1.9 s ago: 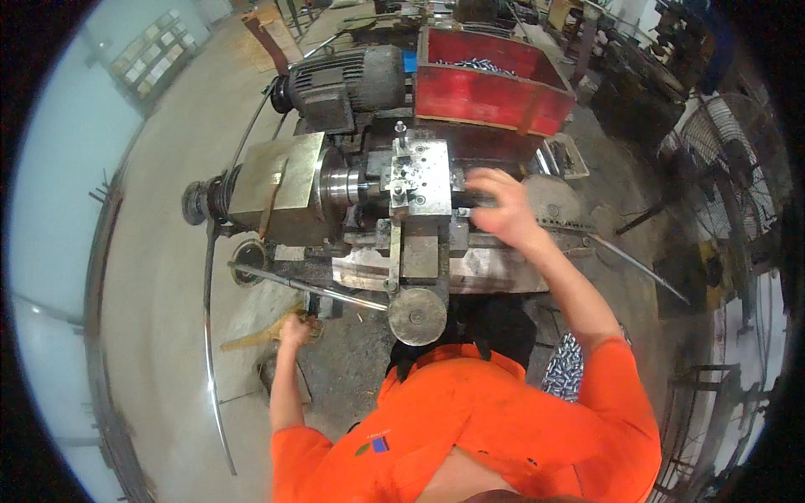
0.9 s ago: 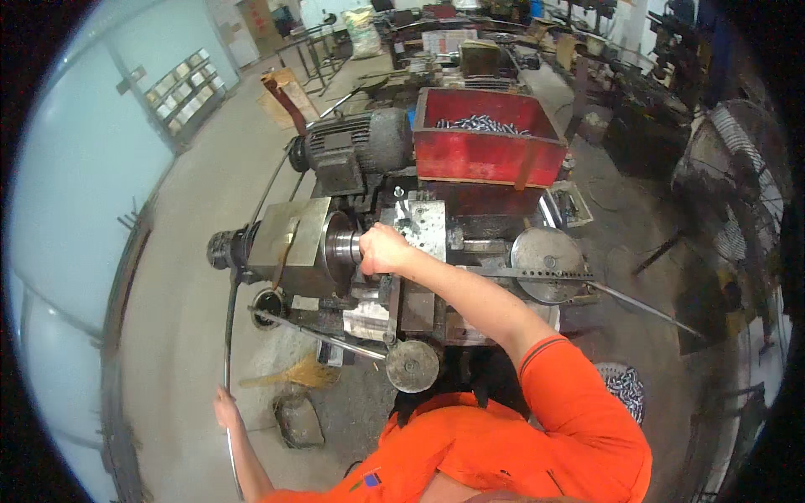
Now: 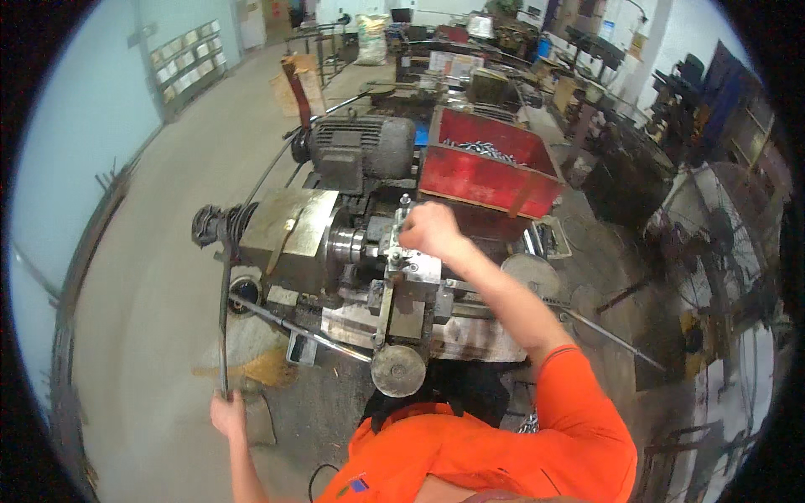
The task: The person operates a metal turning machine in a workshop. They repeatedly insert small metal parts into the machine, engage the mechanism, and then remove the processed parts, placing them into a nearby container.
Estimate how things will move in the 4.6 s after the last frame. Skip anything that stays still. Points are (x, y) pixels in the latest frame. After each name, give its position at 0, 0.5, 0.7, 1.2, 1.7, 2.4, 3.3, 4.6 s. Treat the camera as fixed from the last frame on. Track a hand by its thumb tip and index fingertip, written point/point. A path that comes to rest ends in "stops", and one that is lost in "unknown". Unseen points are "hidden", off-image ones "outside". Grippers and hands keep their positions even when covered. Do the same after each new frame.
long curved steel clamping lever: (223, 358) (231, 350) (231, 350) (231, 350) (231, 350) (231, 350) (180, 342) (194, 356)
steel carriage feed lever with disc: (613, 337) (613, 337) (613, 337) (613, 337) (613, 337) (613, 337) (613, 337) (585, 383)
small metal part: hidden hidden hidden hidden (579, 376) hidden hidden (374, 247)
left hand: (234, 390)/(225, 398) (328, 319)/(325, 307) (322, 316)/(318, 315) (317, 312)/(313, 310) (326, 312)/(320, 311) (219, 379)/(211, 373) (171, 372)/(166, 366) (262, 299)/(264, 305)
right hand: (411, 237)/(416, 233) (507, 277)/(505, 251) (590, 342)/(593, 330) (563, 406)/(568, 407) (577, 384)/(573, 379) (390, 261)/(388, 252) (376, 251)/(384, 250) (583, 397)/(590, 392)

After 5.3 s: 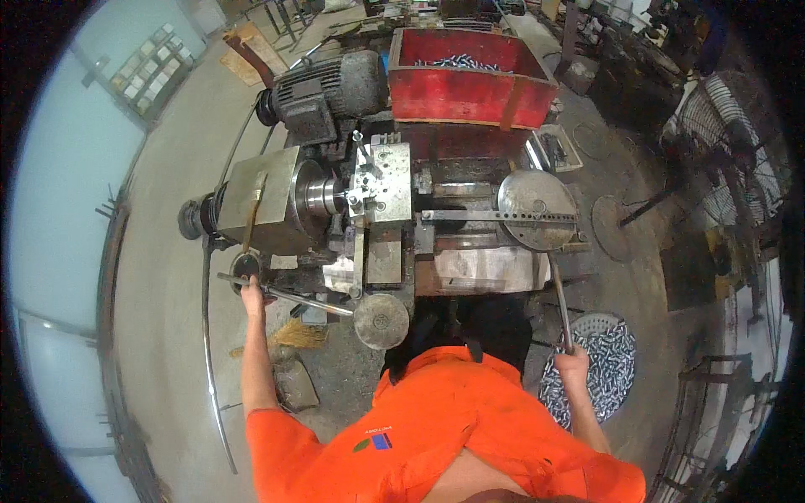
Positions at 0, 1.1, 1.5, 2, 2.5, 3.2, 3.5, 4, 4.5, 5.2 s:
long curved steel clamping lever: (206, 352) (206, 352) (206, 352) (206, 352) (197, 331) (226, 338) (230, 325) stops
steel carriage feed lever with disc: (565, 321) (640, 262) stops
left hand: (254, 275)/(256, 276) (313, 307)/(300, 309) (316, 314)/(303, 310) (229, 324)/(221, 314) (200, 352)/(197, 358) (246, 365)/(239, 371) (269, 294)/(258, 281) (326, 276)/(322, 279) (321, 275)/(317, 280) (330, 274)/(326, 276)
right hand: (560, 353)/(564, 351) (552, 319)/(557, 302) (541, 293)/(541, 278) (360, 200)/(351, 184) (336, 214)/(341, 200) (379, 174)/(386, 163) (407, 118)/(394, 83) (545, 349)/(552, 344) (586, 343)/(589, 342) (603, 319)/(601, 316)

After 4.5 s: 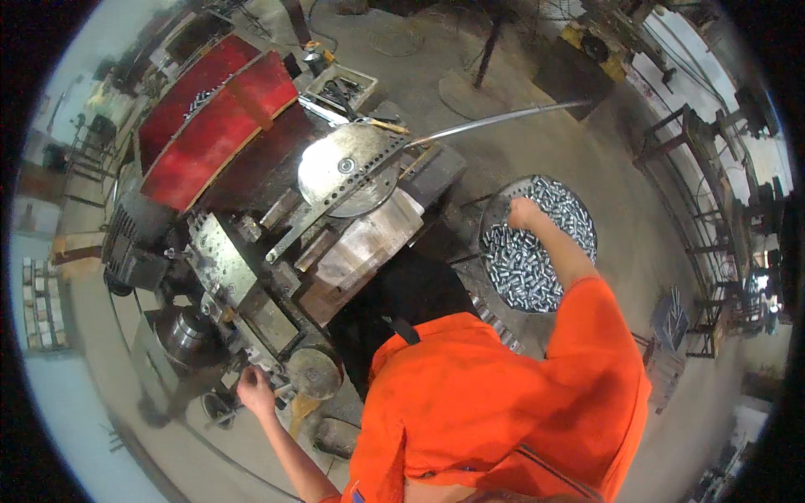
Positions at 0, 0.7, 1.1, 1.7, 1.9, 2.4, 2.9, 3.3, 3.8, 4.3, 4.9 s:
long curved steel clamping lever: (226, 458) (226, 458) (226, 458) (258, 481) (258, 471) (238, 488) (248, 489) stops
steel carriage feed lever with disc: (497, 118) (497, 118) (497, 118) (497, 118) (497, 118) (497, 118) (497, 118) (506, 116) (472, 211) (459, 229) (505, 120)
small metal part: hidden (503, 181) (274, 252) hidden hidden hidden (211, 298) stops
left hand: (256, 367)/(259, 372) (260, 362)/(260, 365) (233, 409)/(229, 404) (280, 477)/(288, 478) (287, 472)/(287, 479) (254, 492)/(251, 494) (284, 395)/(275, 393) (250, 408)/(249, 409) (229, 405)/(232, 405) (227, 403)/(230, 400) (226, 404)/(238, 398)
right hand: (513, 219)/(516, 215) (507, 192)/(503, 190) (306, 264)/(281, 269) (210, 303)/(208, 297) (211, 303)/(209, 299) (209, 307)/(209, 299) (394, 179)/(381, 165) (509, 129)/(510, 110) (501, 239)/(505, 236) (486, 263)/(488, 260) (492, 131)/(492, 99)

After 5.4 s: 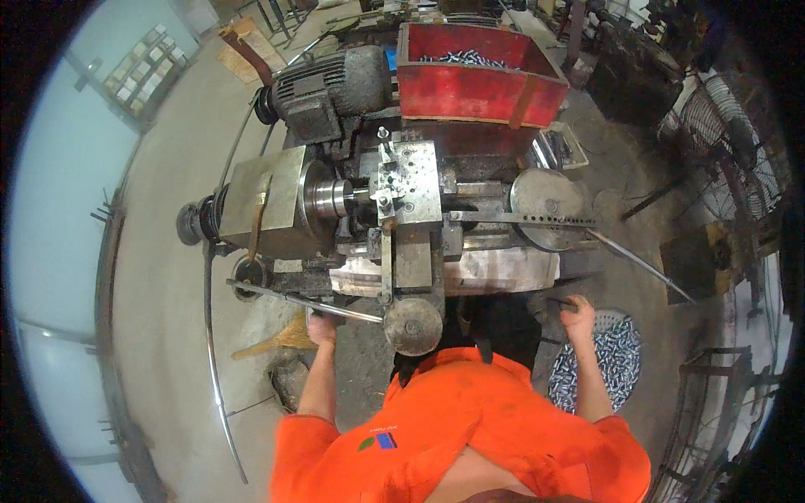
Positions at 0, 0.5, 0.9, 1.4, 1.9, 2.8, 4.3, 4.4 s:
long curved steel clamping lever: (210, 358) (210, 358) (210, 358) (207, 345) (239, 347) (252, 324) stops
left hand: (328, 309)/(319, 319) (319, 326)/(312, 320) (202, 359)/(196, 356) (199, 360)/(211, 371) (261, 370)/(254, 381) (339, 279)/(335, 276) (333, 272)/(327, 272) (333, 273)/(328, 272)
right hand: (567, 311)/(570, 296) (526, 234)/(522, 212) (362, 210)/(364, 201) (358, 213)/(357, 204) (376, 201)/(378, 190) (617, 328)/(618, 324) (594, 329)/(597, 329) (607, 313)/(600, 318)

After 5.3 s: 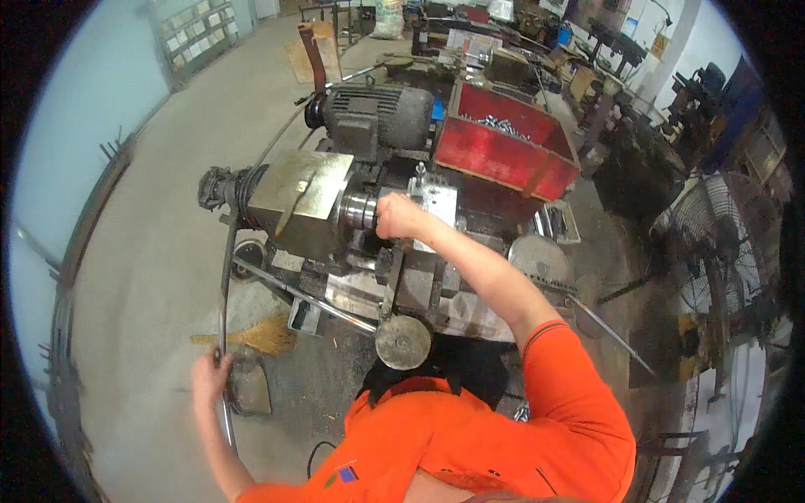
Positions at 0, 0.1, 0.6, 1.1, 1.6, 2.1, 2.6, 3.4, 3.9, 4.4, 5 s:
long curved steel clamping lever: (223, 333) (221, 332) (211, 327) (189, 325) (189, 325) (189, 325) (189, 325) (189, 325) (189, 325) (189, 325) (184, 318)
steel carriage feed lever with disc: (613, 333) (613, 333) (613, 333) (613, 333) (620, 335) (582, 367) (545, 363) (611, 328) stops
left hand: (228, 360)/(217, 349) (235, 361)/(223, 358) (212, 363)/(203, 363) (197, 303)/(188, 295) (284, 315)/(278, 308) (255, 267)/(258, 275) (261, 273)/(260, 271) (253, 279)/(262, 288) (312, 323)/(296, 326) (283, 329)/(275, 321) (180, 324)/(181, 338)
right hand: (385, 227)/(387, 218) (377, 225)/(381, 218) (386, 225)/(392, 221) (414, 231)/(409, 215) (581, 309)/(589, 291) (579, 377)/(586, 376) (534, 394)/(536, 396) (582, 335)/(606, 315) (532, 360)/(538, 345) (498, 265)/(498, 239) (376, 236)/(377, 226)

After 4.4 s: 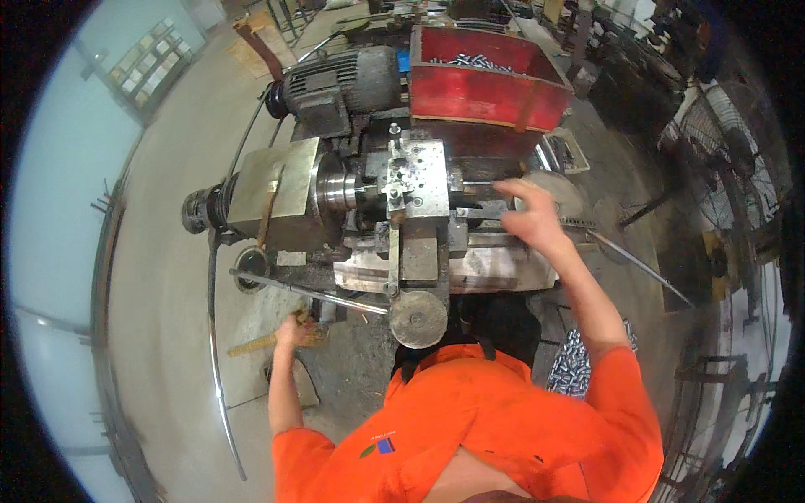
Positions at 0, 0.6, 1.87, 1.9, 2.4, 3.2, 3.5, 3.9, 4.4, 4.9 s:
long curved steel clamping lever: (213, 352) (208, 339) (241, 330) (241, 330) (241, 330) (241, 330) (241, 330) (241, 330) (241, 330) (247, 344)
small metal part: hidden hidden hidden hidden hidden (604, 304) (490, 264) (429, 255) (377, 187) (375, 187)
left hand: (307, 321)/(298, 315) (207, 346)/(211, 357) (332, 277)/(325, 274) (330, 273)/(324, 273) (325, 268)/(321, 269) (351, 263)/(347, 261) (473, 262)/(460, 258) (434, 257)/(429, 272) (227, 309)/(223, 303) (256, 369)/(246, 367)
right hand: (507, 216)/(501, 187) (371, 210)/(370, 199) (595, 247)/(597, 229) (611, 261)/(614, 245) (587, 347)/(591, 344) (600, 315)/(600, 305) (500, 303)/(486, 276) (453, 293)/(433, 276) (389, 202)/(386, 196) (383, 202)/(378, 197)

